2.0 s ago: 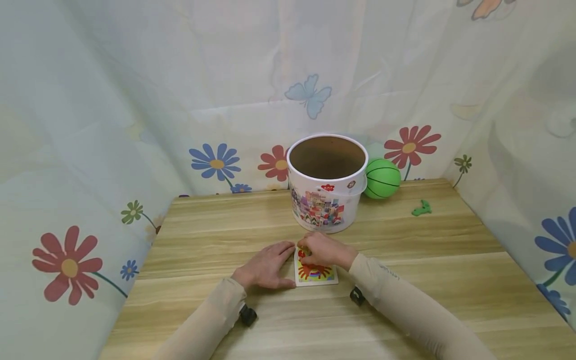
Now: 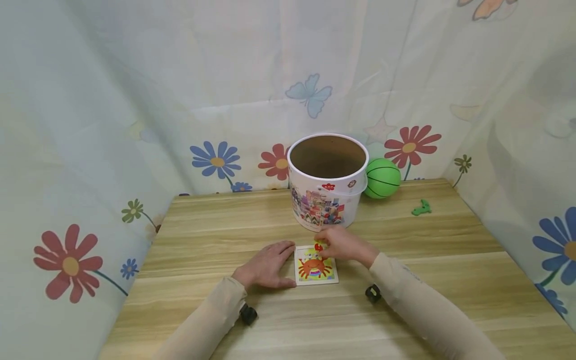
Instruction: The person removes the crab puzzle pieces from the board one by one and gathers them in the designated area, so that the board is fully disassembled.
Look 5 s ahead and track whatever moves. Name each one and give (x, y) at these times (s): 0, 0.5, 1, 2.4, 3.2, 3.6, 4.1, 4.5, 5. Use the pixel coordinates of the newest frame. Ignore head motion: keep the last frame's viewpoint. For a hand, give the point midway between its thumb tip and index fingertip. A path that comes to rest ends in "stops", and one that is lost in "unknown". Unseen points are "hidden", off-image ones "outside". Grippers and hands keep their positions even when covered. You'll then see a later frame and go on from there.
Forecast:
yellow puzzle piece with red crab claw: (319, 246) (327, 244) (337, 243) (351, 243) stops
right hand: (310, 246) (318, 243) (328, 242) (342, 242) (345, 248) stops

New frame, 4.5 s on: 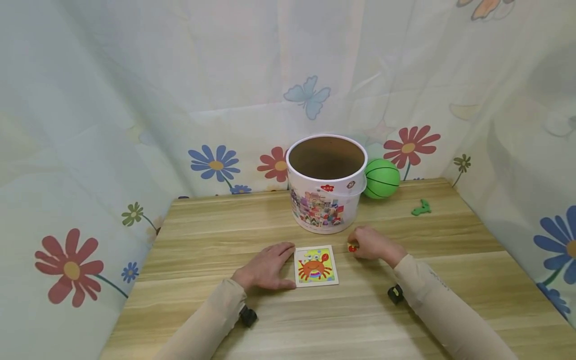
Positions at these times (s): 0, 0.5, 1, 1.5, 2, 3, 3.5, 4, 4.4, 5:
right hand: (346, 250) (343, 248) (334, 245) (324, 247) (315, 249) (303, 254) stops

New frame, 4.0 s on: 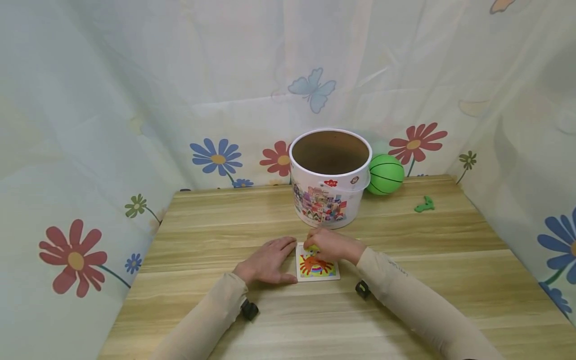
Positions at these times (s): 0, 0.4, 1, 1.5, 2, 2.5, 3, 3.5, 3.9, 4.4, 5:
yellow puzzle piece with crab eyes: (314, 249) (313, 248) (314, 248) (314, 246) (316, 246) (318, 245) (325, 243) (339, 238) (350, 238) (364, 238) (368, 243)
right hand: (301, 253) (302, 253) (303, 252) (303, 251) (306, 247) (307, 245) (316, 242) (330, 237) (340, 236) (354, 237) (360, 240)

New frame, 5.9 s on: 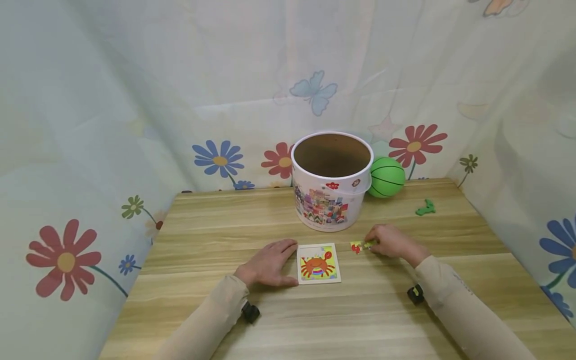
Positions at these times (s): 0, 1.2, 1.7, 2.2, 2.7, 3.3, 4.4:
right hand: (360, 244) (349, 239) (340, 238) (331, 240) (323, 244) (318, 250) (316, 253)

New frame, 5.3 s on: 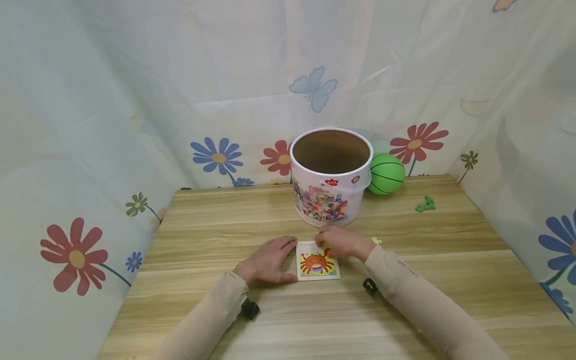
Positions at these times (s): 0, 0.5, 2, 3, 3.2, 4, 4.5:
yellow puzzle piece with red crab claw: (327, 249) (327, 248) (328, 248) (331, 245) (336, 243) (353, 237) (365, 233)
right hand: (317, 250) (317, 250) (317, 249) (320, 244) (324, 241) (340, 236) (351, 231)

